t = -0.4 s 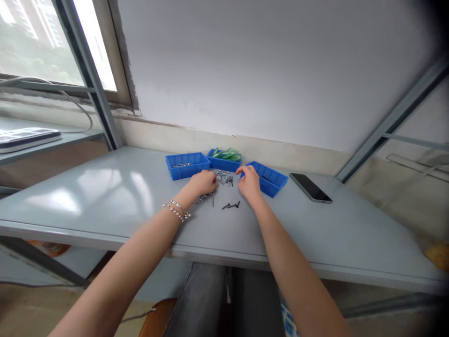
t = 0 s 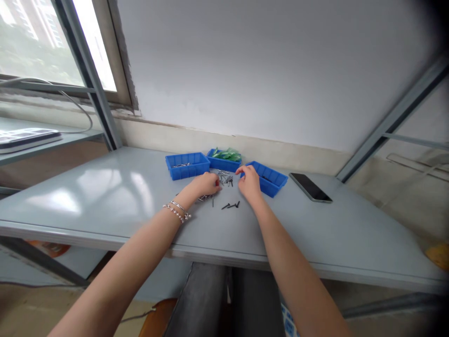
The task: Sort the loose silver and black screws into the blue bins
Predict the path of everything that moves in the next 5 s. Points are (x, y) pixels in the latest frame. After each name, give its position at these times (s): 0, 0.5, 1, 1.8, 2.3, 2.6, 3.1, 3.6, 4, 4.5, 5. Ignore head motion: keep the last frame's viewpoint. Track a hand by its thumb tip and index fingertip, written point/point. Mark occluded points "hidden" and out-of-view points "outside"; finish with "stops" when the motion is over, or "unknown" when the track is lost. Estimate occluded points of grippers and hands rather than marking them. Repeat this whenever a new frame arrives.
silver screw: hidden hidden hidden (229, 171) (227, 172) (229, 173) (229, 172) (230, 172) (230, 173) (229, 173) (216, 164)
left hand: (220, 188)/(218, 188) (208, 184)/(208, 182) (206, 182)/(207, 182) (226, 173)/(225, 171) (226, 173)/(226, 171) (226, 169)/(224, 172) (226, 170)/(223, 176) (226, 171)/(225, 174) (229, 175)/(229, 177) (228, 171)/(224, 178) (219, 165)/(216, 167)
right hand: (246, 180)/(236, 175) (246, 181)/(237, 175) (245, 182)/(236, 176) (238, 171)/(233, 170) (231, 169)/(230, 179) (232, 169)/(231, 177) (234, 168)/(233, 175) (235, 167)/(233, 175) (231, 169)/(231, 177) (233, 169)/(232, 175) (235, 168)/(236, 171)

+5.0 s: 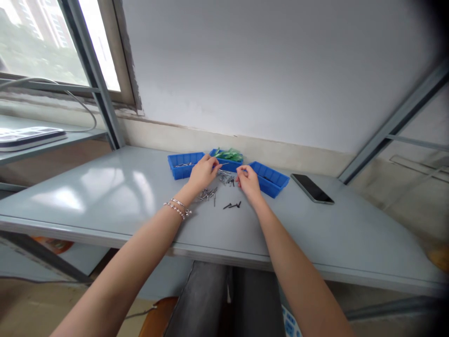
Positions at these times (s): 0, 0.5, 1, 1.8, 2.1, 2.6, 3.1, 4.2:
black screw: (234, 206) (234, 206) (234, 206) hidden hidden hidden hidden (234, 175)
left hand: (221, 165)/(218, 167) (193, 160)/(191, 162) (195, 162)/(193, 164) (217, 170)/(217, 169) (219, 172)/(220, 172) (220, 176)/(222, 176) (221, 178)/(224, 179) (231, 180)/(231, 182)
right hand: (237, 168)/(237, 171) (232, 175)/(232, 176) (229, 179)/(228, 180) (219, 203)/(219, 200) (221, 215)/(224, 210) (231, 209)/(230, 200) (228, 195)/(229, 195) (233, 175)/(234, 175)

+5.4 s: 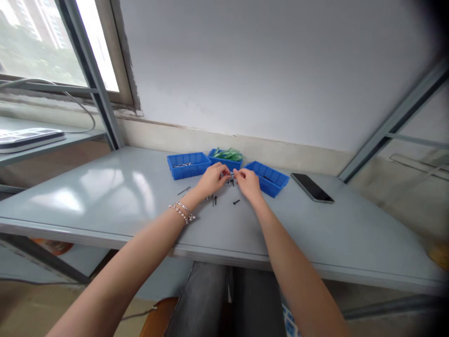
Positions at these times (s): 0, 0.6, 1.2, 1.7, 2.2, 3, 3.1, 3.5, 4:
left hand: (229, 177)/(228, 176) (230, 177)/(230, 177) (230, 178)/(231, 179) (229, 178)/(229, 180) (230, 178)/(228, 179) (229, 185)/(229, 183) (227, 189)/(228, 187) (219, 184)/(218, 182) (217, 185)/(218, 184)
right hand: (234, 170)/(235, 180) (234, 171)/(234, 178) (232, 172)/(232, 177) (232, 170)/(234, 179) (232, 169)/(234, 179) (236, 170)/(235, 174) (237, 170)/(236, 173) (253, 168)/(252, 169) (271, 176)/(269, 176)

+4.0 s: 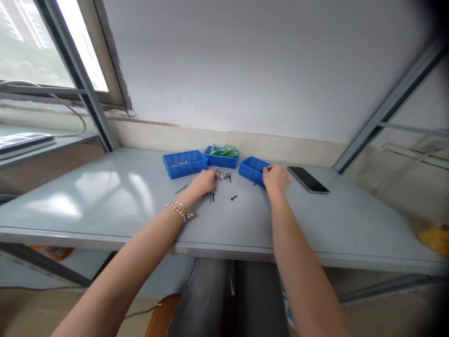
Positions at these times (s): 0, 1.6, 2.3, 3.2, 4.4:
silver screw: hidden hidden hidden (220, 177) (228, 170)
left hand: (214, 182)/(216, 181) (214, 175)/(218, 171) (214, 174)/(218, 172) (217, 180)/(220, 177) (226, 171)/(226, 175)
right hand: (267, 170)/(266, 170) (212, 190)/(215, 187) (213, 195)/(217, 191) (218, 190)/(220, 189) (233, 167)/(230, 176)

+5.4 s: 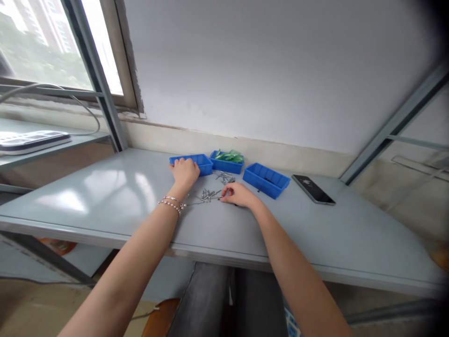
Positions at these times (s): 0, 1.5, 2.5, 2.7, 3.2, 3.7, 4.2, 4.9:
silver screw: hidden (232, 176) (230, 175) (230, 175) (231, 175) (232, 175) (212, 163) hidden
left hand: (194, 163)/(193, 167) (231, 181)/(231, 182) (229, 179)/(227, 180) (230, 180)/(227, 181) (230, 182)/(230, 180) (232, 179)/(232, 179) (213, 164)/(211, 167) (189, 160)/(188, 161)
right hand: (221, 201)/(223, 197) (234, 177)/(234, 178) (231, 174)/(233, 180) (230, 174)/(233, 182) (232, 174)/(235, 183) (234, 174)/(233, 179) (233, 174)/(233, 179) (227, 182)/(227, 186)

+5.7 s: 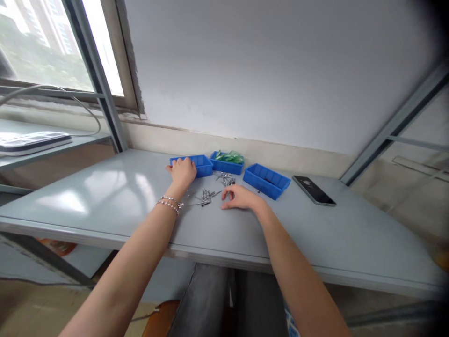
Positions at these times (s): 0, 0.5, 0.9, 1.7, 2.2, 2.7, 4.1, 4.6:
black screw: hidden hidden hidden (235, 188) (236, 176) (235, 179) hidden hidden
left hand: (192, 163)/(191, 166) (194, 164)/(192, 165) (194, 164)/(192, 165) (194, 164)/(193, 166) (217, 174)/(219, 172) (236, 182)/(236, 184) (224, 187)/(227, 189) (225, 187)/(227, 190)
right hand: (223, 209)/(223, 201) (225, 217)/(221, 201) (226, 217)/(223, 209) (239, 206)/(237, 204) (237, 178)/(237, 180) (236, 177)/(237, 176) (260, 176)/(260, 177) (256, 179)/(257, 176)

